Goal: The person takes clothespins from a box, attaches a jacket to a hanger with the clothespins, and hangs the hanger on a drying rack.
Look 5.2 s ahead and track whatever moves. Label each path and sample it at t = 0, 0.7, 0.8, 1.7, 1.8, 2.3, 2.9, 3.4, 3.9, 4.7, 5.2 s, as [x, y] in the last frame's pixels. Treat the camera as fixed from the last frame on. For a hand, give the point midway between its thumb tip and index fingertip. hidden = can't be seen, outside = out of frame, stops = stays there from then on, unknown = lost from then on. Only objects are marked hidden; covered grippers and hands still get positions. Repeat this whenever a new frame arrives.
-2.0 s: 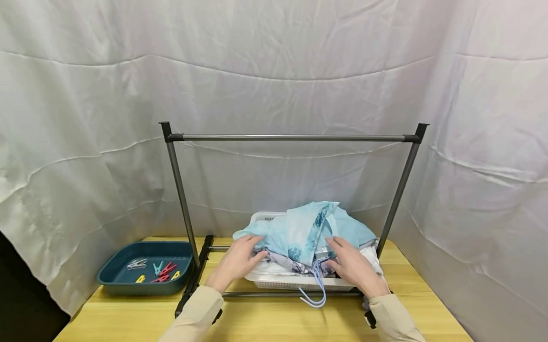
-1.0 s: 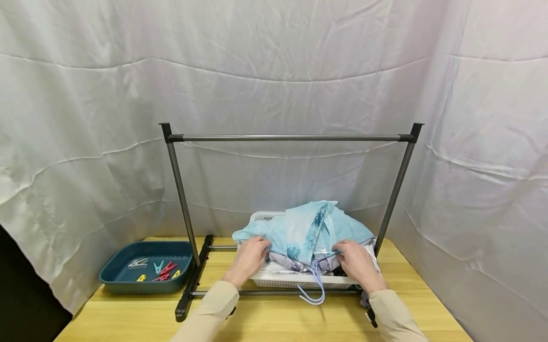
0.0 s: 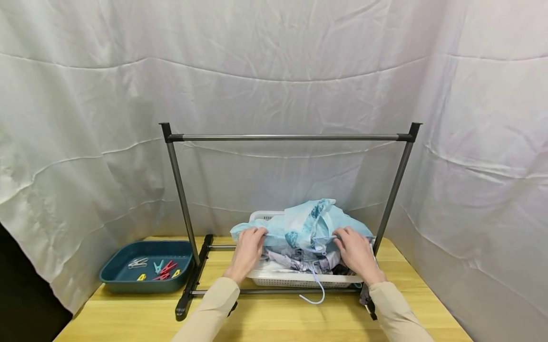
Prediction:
light blue jacket on a hanger: [302, 227] [299, 218] [299, 216] [299, 214] [299, 214] [298, 214] [297, 213] stops
left hand: [269, 236] [263, 220] [262, 218] [260, 210] [259, 210] [260, 209] [249, 212] [234, 223] [209, 238] [171, 254] [169, 261]
right hand: [335, 238] [350, 221] stops

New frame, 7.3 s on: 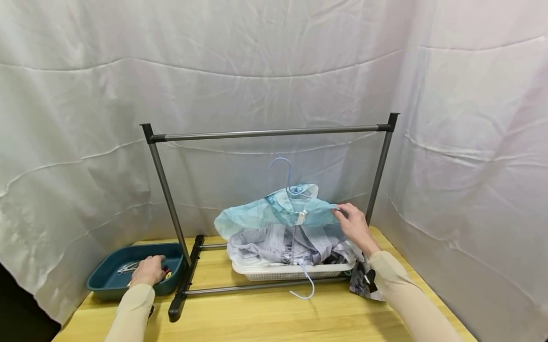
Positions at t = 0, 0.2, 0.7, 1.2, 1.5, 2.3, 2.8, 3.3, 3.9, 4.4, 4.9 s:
red clothespin: hidden hidden [164, 264] [162, 255] [162, 248] [184, 238] [196, 228] [202, 218] [220, 209] [234, 199] [251, 195]

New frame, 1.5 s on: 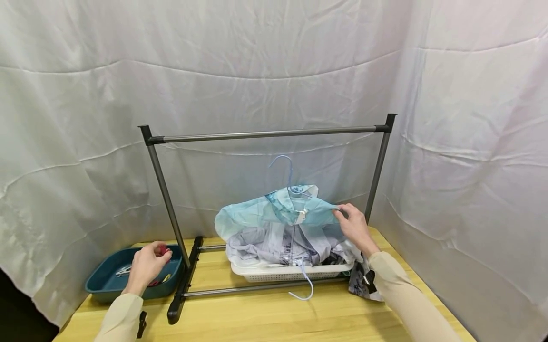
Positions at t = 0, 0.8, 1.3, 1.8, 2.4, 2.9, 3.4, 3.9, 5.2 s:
red clothespin: [161, 250] [183, 239] [195, 229] [202, 219] [220, 210] [233, 199] [250, 195] [260, 195] [264, 201]
left hand: [171, 250] [191, 238] [203, 229] [208, 218] [225, 210] [238, 200] [254, 198] [262, 195] [265, 200]

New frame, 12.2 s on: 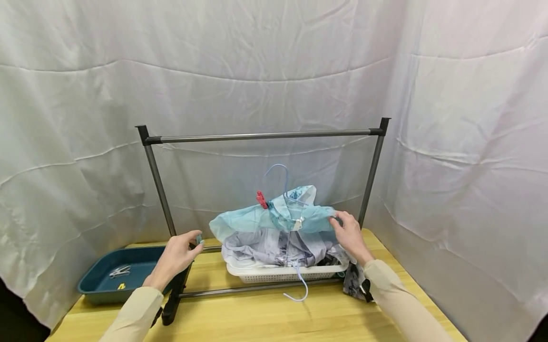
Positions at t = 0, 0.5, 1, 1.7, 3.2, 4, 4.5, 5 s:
teal clothespin: [200, 239] [211, 229] [234, 223] [260, 215] [313, 210] [322, 211] [320, 206] [318, 204]
left hand: [204, 239] [216, 228] [242, 219] [268, 213] [316, 212] [317, 211] [319, 203] [304, 206]

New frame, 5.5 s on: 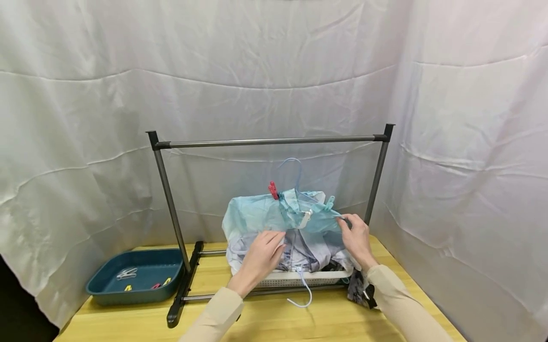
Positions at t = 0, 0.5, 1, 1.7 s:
light blue jacket on a hanger: [286, 213] [296, 205] [312, 195] [331, 190]
red clothespin: [274, 191] [284, 179] [308, 161] [339, 149]
teal clothespin: [330, 203] [340, 198] [361, 189] [387, 185]
left hand: [286, 240] [267, 264] [261, 272] [264, 263]
right hand: [339, 219] [349, 213] [367, 204] [389, 202]

